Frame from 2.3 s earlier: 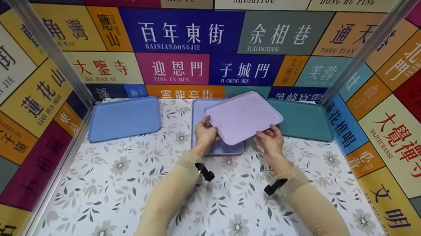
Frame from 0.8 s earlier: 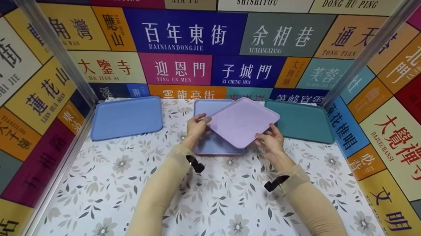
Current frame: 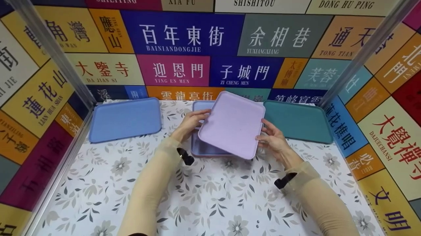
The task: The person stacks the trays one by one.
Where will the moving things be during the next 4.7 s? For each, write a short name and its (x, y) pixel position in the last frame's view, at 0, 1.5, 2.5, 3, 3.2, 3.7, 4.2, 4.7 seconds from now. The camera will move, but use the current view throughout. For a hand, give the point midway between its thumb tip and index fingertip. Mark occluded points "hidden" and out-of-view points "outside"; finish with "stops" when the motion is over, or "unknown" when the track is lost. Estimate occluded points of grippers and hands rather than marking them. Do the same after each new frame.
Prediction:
lilac plastic tray: (232, 125) (220, 125) stops
left hand: (214, 110) (200, 121) (197, 122) (197, 124) (197, 124) (196, 124) (190, 122) (178, 119)
right hand: (263, 125) (246, 122) (244, 122) (243, 123) (243, 123) (243, 124) (241, 118) (226, 116)

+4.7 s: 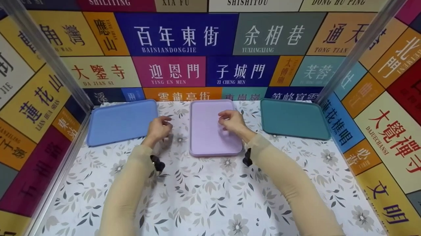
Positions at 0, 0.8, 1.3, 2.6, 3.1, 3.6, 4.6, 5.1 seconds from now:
blue plastic tray: (123, 122) (123, 122) (123, 122) (124, 122) (127, 125) (131, 130) (133, 132) (137, 131)
left hand: (175, 119) (139, 118) (112, 119) (92, 130) (93, 133) (97, 139) (100, 132) (105, 134)
right hand: (224, 115) (192, 114) (175, 118) (158, 124) (163, 124) (168, 127) (167, 119) (175, 118)

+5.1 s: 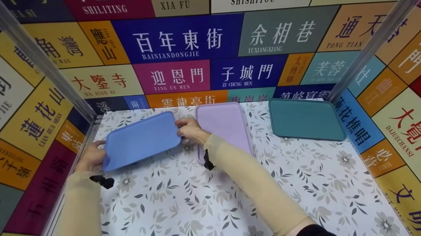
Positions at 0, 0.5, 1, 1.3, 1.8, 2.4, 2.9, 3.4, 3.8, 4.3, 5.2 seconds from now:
blue plastic tray: (142, 140) (152, 134) (168, 129) (177, 127) (183, 121) (188, 118) (193, 118) (194, 120) (197, 122) (193, 128) (197, 137)
left hand: (110, 146) (119, 138) (136, 130) (144, 128) (151, 125) (159, 125) (164, 126) (165, 127) (168, 127) (166, 121) (176, 126)
right hand: (181, 126) (191, 121) (209, 115) (217, 113) (228, 111) (223, 117) (211, 127) (212, 127) (216, 128) (218, 130) (228, 131)

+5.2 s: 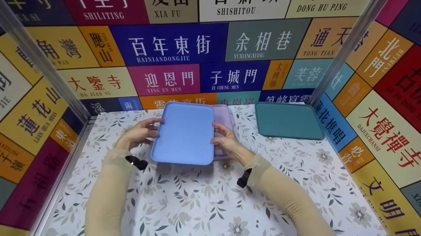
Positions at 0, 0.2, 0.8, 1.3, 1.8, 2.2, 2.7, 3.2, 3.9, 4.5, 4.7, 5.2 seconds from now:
blue plastic tray: (185, 132) (189, 131) (206, 127) (212, 128) stops
left hand: (167, 124) (170, 124) (185, 125) (192, 126) (192, 125) (192, 128) (192, 129) (196, 121) (232, 120) (252, 122) (253, 124) (256, 127)
right hand: (216, 129) (219, 127) (232, 121) (239, 123) (238, 124) (236, 127) (236, 128) (250, 127) (286, 119) (317, 119) (324, 121) (332, 129)

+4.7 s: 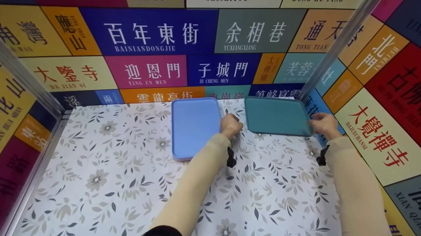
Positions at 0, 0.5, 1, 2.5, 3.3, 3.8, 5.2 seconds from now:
dark green plastic tray: (278, 116) (278, 116) (278, 115) (274, 122) (274, 121) (271, 117) (257, 106)
left hand: (243, 120) (246, 123) (247, 121) (248, 125) (244, 120) (240, 116) (230, 111)
right hand: (313, 117) (321, 125) (316, 128) (313, 129) (314, 129) (310, 120) (276, 118)

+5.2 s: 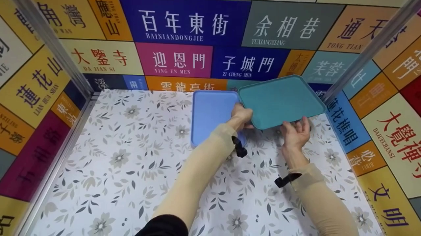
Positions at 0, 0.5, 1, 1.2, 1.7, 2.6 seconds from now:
dark green plastic tray: (282, 102) (280, 104) (277, 110) (273, 111) (257, 116) hidden
left hand: (251, 106) (249, 110) (239, 101) stops
right hand: (298, 117) (297, 118) (298, 120) (296, 121) (287, 120) unknown

